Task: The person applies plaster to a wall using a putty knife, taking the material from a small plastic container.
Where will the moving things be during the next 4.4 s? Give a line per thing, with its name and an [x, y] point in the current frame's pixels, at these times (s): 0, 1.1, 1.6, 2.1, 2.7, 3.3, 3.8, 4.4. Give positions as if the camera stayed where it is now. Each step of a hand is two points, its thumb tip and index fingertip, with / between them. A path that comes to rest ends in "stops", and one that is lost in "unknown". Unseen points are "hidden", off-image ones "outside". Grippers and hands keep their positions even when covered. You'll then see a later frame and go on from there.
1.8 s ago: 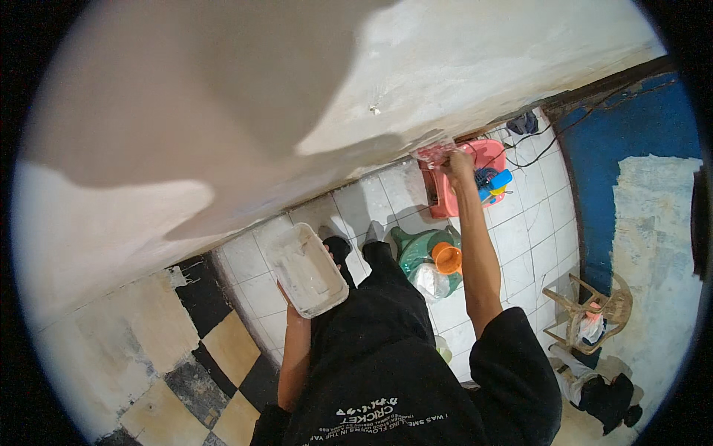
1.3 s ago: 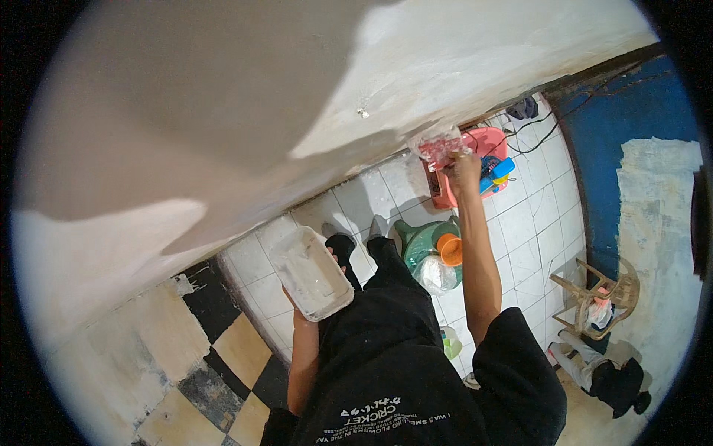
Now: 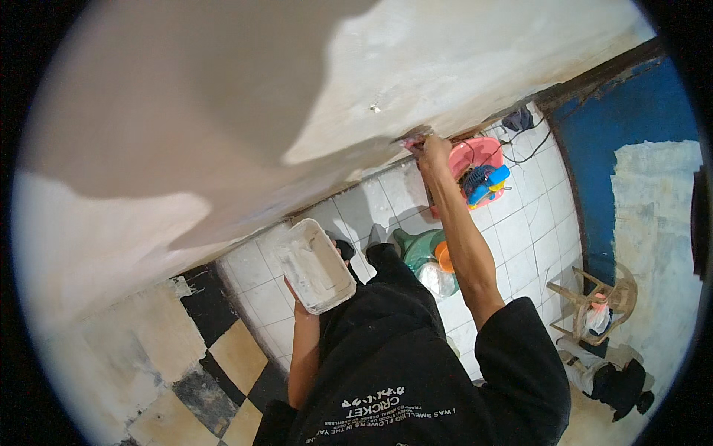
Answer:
white plastic plaster container: [314, 265] [298, 282] [296, 285] [303, 287] stops
red putty knife: [414, 142] [364, 185] [365, 191] [442, 144] [434, 150] [419, 159] [417, 166] [444, 147]
left hand: [288, 267]/[318, 240] [272, 286]/[301, 255] [271, 288]/[296, 259] [277, 293]/[302, 262] [276, 288]/[303, 259] stops
right hand: [423, 138]/[420, 135] [376, 187]/[370, 187] [373, 194]/[368, 191] [452, 154]/[445, 148] [441, 153]/[437, 150] [419, 154]/[415, 153] [423, 165]/[418, 164] [456, 151]/[449, 145]

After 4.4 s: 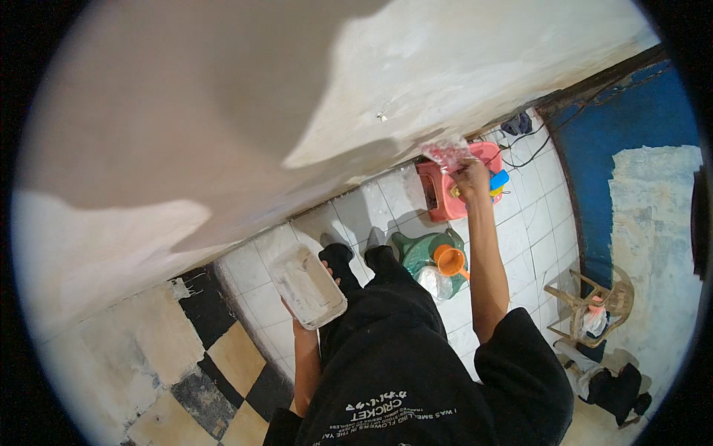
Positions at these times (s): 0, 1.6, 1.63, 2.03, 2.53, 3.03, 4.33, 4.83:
red putty knife: [448, 153] [468, 154] [462, 154] [464, 138] [410, 155] [420, 180] [393, 177] [400, 186]
right hand: [459, 157]/[453, 151] [475, 160]/[471, 156] [473, 162]/[469, 158] [475, 135]/[472, 132] [416, 153]/[412, 150] [427, 182]/[423, 178] [395, 170]/[391, 169] [407, 187]/[403, 184]

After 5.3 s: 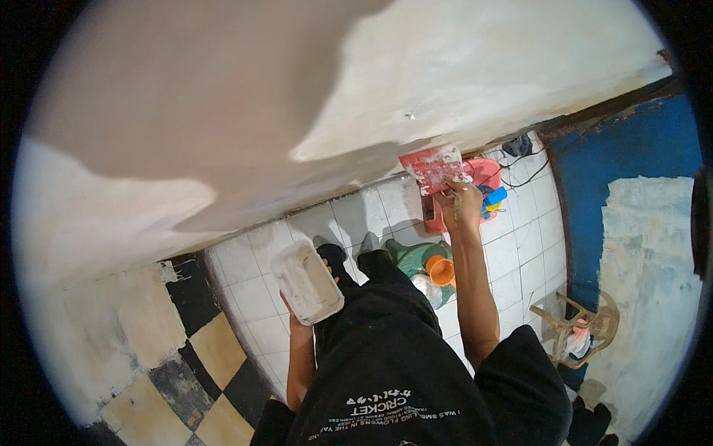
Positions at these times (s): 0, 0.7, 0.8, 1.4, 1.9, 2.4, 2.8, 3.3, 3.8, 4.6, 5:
white plastic plaster container: [306, 281] [308, 274] [311, 269] [303, 266] [299, 272] [299, 264] [315, 262] [360, 234] [363, 261] [351, 271] [358, 272]
red putty knife: [435, 167] [456, 162] [442, 157] [443, 177] [452, 150] [467, 150] [513, 150] [389, 241] [351, 277] [341, 282] [369, 274]
left hand: [280, 282]/[312, 257] [280, 278]/[313, 248] [284, 273]/[316, 244] [276, 268]/[309, 240] [276, 277]/[303, 249] [272, 268]/[305, 239] [289, 262]/[320, 237] [325, 214]/[354, 204] [325, 242]/[354, 228] [310, 245]/[344, 237] [318, 247]/[351, 235]
right hand: [437, 181]/[435, 179] [462, 167]/[458, 166] [449, 155]/[444, 153] [454, 178]/[450, 176] [457, 166]/[454, 160] [475, 147]/[472, 145] [530, 170]/[525, 166] [412, 234]/[414, 222] [358, 271]/[367, 265] [361, 274]/[357, 267] [385, 271]/[384, 262]

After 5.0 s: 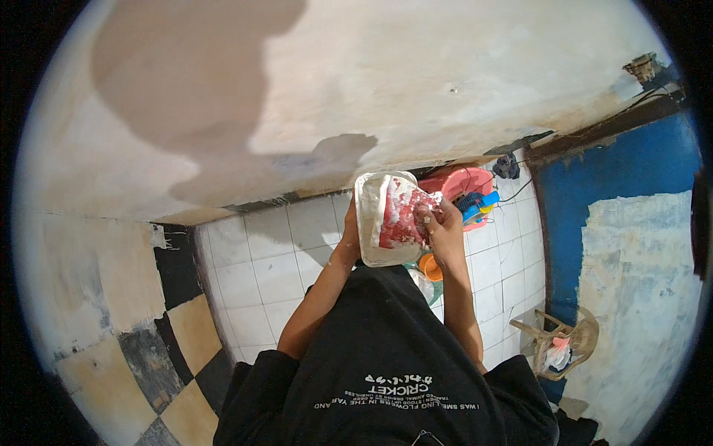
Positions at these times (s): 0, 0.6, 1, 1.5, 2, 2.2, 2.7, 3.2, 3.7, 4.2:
white plastic plaster container: [389, 219] [414, 199] [421, 185] [432, 178] [409, 177] [401, 183] [392, 197] [387, 200] [376, 202] [361, 200]
red putty knife: [405, 212] [433, 201] [453, 186] [458, 183] [468, 157] [470, 145] [465, 161] [486, 150] [470, 149] [455, 165]
left hand: [357, 190]/[386, 186] [392, 171]/[418, 173] [406, 157]/[423, 160] [420, 155]/[438, 161] [399, 157]/[423, 164] [388, 164]/[412, 170] [384, 179]/[406, 184] [375, 182]/[400, 188] [367, 187]/[388, 189] [348, 184]/[370, 185]
right hand: [421, 208]/[420, 202] [448, 207]/[450, 199] [468, 190]/[464, 185] [471, 188]/[467, 187] [476, 157]/[474, 156] [478, 141]/[475, 140] [473, 158]/[470, 160] [493, 157]/[492, 157] [477, 151]/[475, 149] [464, 159]/[460, 164]

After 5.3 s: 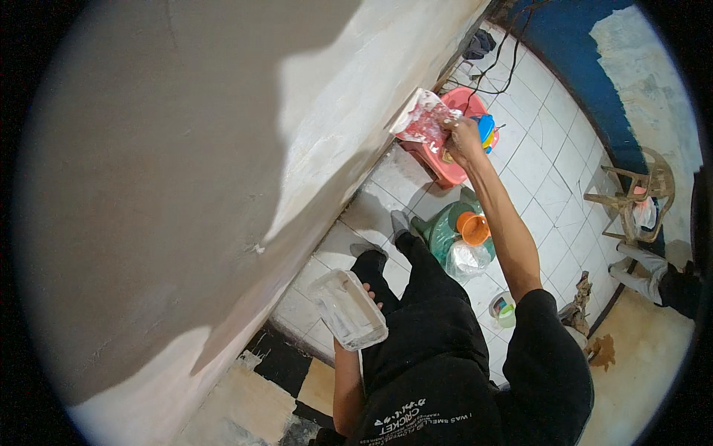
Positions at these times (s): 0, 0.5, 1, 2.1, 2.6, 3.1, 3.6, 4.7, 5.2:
red putty knife: [424, 120] [409, 135] [412, 143] [404, 156] [385, 162] [389, 179] [371, 193] [369, 173] [382, 153]
left hand: [330, 302]/[350, 283] [323, 304]/[347, 285] [325, 302]/[350, 285] [328, 304]/[353, 286] [328, 312]/[354, 295] [330, 307]/[355, 291] [334, 309]/[359, 294] stops
right hand: [442, 120]/[438, 119] [417, 125]/[415, 128] [419, 137]/[417, 139] [416, 159]/[412, 163] [389, 153]/[386, 161] [394, 177]/[392, 181] [382, 201]/[381, 203] [373, 177]/[370, 182] [380, 151]/[381, 156]

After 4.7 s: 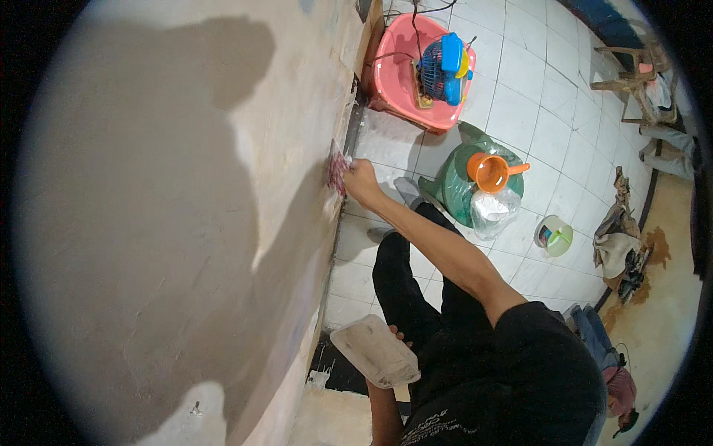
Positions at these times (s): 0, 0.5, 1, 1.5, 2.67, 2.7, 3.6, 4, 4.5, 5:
white plastic plaster container: [375, 351] [375, 347] [373, 340] [376, 341] [372, 349] [372, 348] [368, 351] [379, 311] [399, 293] [398, 320]
red putty knife: [339, 169] [341, 140] [361, 121] [333, 148] [378, 75] [394, 74] [356, 34] [448, 71] [396, 357] [384, 366]
left hand: [355, 350]/[379, 326] [354, 348]/[377, 323] [352, 338]/[377, 315] [350, 339]/[377, 314] [348, 348]/[371, 320] [348, 348]/[371, 319] [341, 353]/[367, 324] [350, 313]/[381, 276] [340, 288]/[369, 261] [334, 318]/[366, 281]
right hand: [344, 172]/[344, 178] [337, 139]/[342, 144] [359, 126]/[356, 130] [333, 148]/[333, 157] [401, 67]/[399, 70] [406, 70]/[404, 73] [354, 16]/[355, 20] [512, 55]/[491, 52] [414, 356]/[416, 344] [400, 359]/[407, 353]

